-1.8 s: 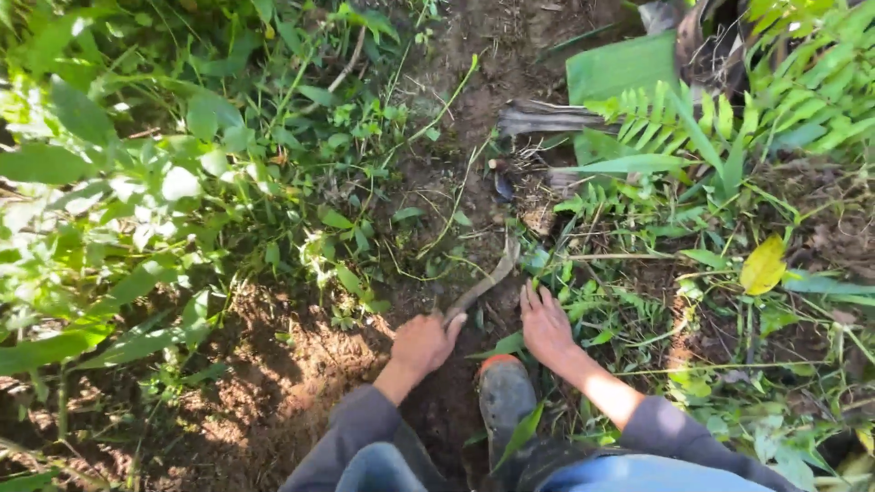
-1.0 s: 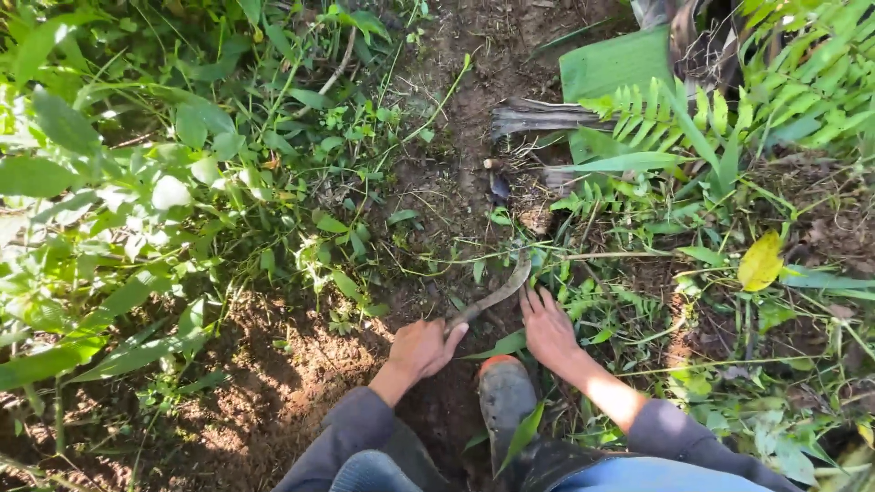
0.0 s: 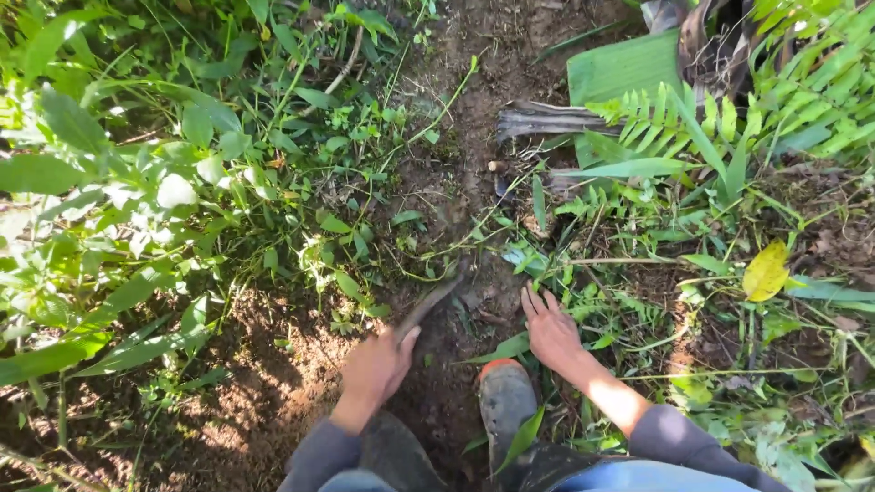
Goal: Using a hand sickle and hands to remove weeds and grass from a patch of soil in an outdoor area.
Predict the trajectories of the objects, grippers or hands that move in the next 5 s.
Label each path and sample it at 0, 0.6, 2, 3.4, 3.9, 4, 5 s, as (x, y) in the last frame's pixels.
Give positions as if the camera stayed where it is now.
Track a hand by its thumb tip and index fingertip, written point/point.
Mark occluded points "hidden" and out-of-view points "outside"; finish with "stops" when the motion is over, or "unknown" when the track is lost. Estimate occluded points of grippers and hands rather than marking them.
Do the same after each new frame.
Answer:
curved hand sickle: (428, 303) (375, 344) (318, 422) (260, 358) (297, 403) (291, 397) (304, 386)
bunch of cut weeds: (458, 246) (393, 289) (355, 314) (374, 331) (378, 329) (377, 333) (390, 328)
left hand: (414, 335)/(393, 357) (363, 380)/(349, 379) (297, 491)/outside (291, 409)/(281, 398) (331, 455)/(321, 447) (328, 448)/(320, 444) (334, 437)/(329, 436)
right hand: (544, 324)/(525, 288) (531, 321)/(521, 289) (382, 322)/(376, 303) (418, 330)/(374, 305) (409, 351)/(384, 275) (410, 356)/(380, 299) (417, 332)/(360, 315)

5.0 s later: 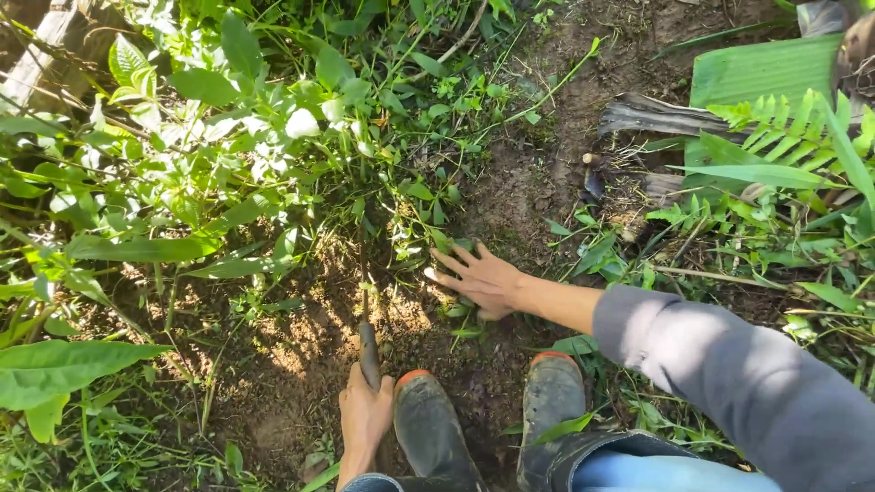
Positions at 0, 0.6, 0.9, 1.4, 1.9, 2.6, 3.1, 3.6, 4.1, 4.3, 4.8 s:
curved hand sickle: (366, 328) (368, 328) (400, 323) (461, 285) (502, 321) (523, 349) (468, 295) (444, 301) (441, 234) (427, 273) (406, 278)
bunch of cut weeds: (455, 294) (473, 308) (520, 334) outside (825, 131) hidden hidden hidden hidden hidden hidden
left hand: (384, 381)/(378, 380) (389, 380)/(379, 385) (410, 367)/(389, 356) (455, 341)/(449, 335) (472, 376)/(477, 377) (481, 402)/(472, 395) (435, 336)/(428, 336) (411, 352)/(394, 358) (426, 281)/(405, 298) (414, 313)/(400, 331) (406, 312)/(397, 341)
right hand: (478, 307)/(429, 276) (489, 320)/(450, 300) (530, 341)/(501, 317) outside (538, 258)/(534, 221) (607, 215)/(605, 201) (557, 169)/(562, 134) (598, 169)/(591, 163) (553, 214)/(564, 185) (524, 234)/(539, 189) (522, 237)/(535, 192)

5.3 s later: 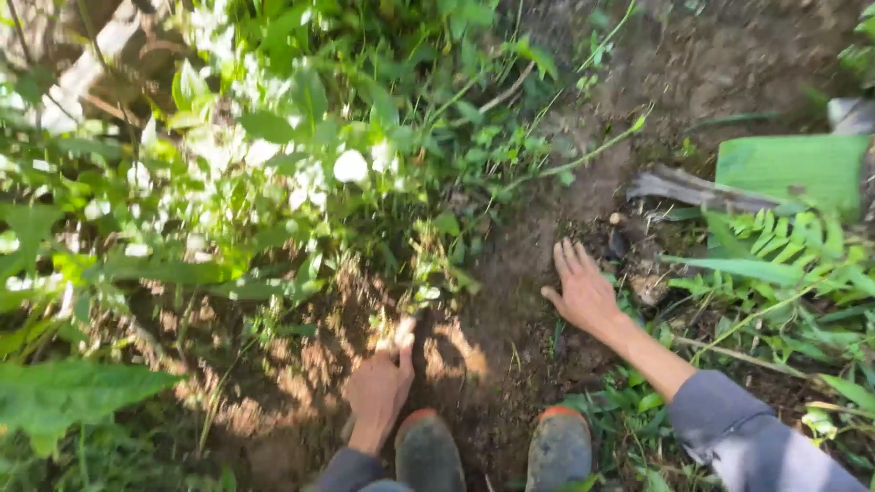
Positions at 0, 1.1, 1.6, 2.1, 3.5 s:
curved hand sickle: (407, 321) (340, 344) (399, 330) (411, 312) (517, 203)
left hand: (407, 350)/(395, 376) (349, 406)/(333, 418) (383, 393)/(372, 389) (403, 348)/(401, 368) (499, 250)/(475, 267)
right hand: (540, 288)/(557, 243) (438, 255)/(437, 228) (481, 221)/(468, 230) (474, 236)/(459, 234) (564, 289)/(560, 265)

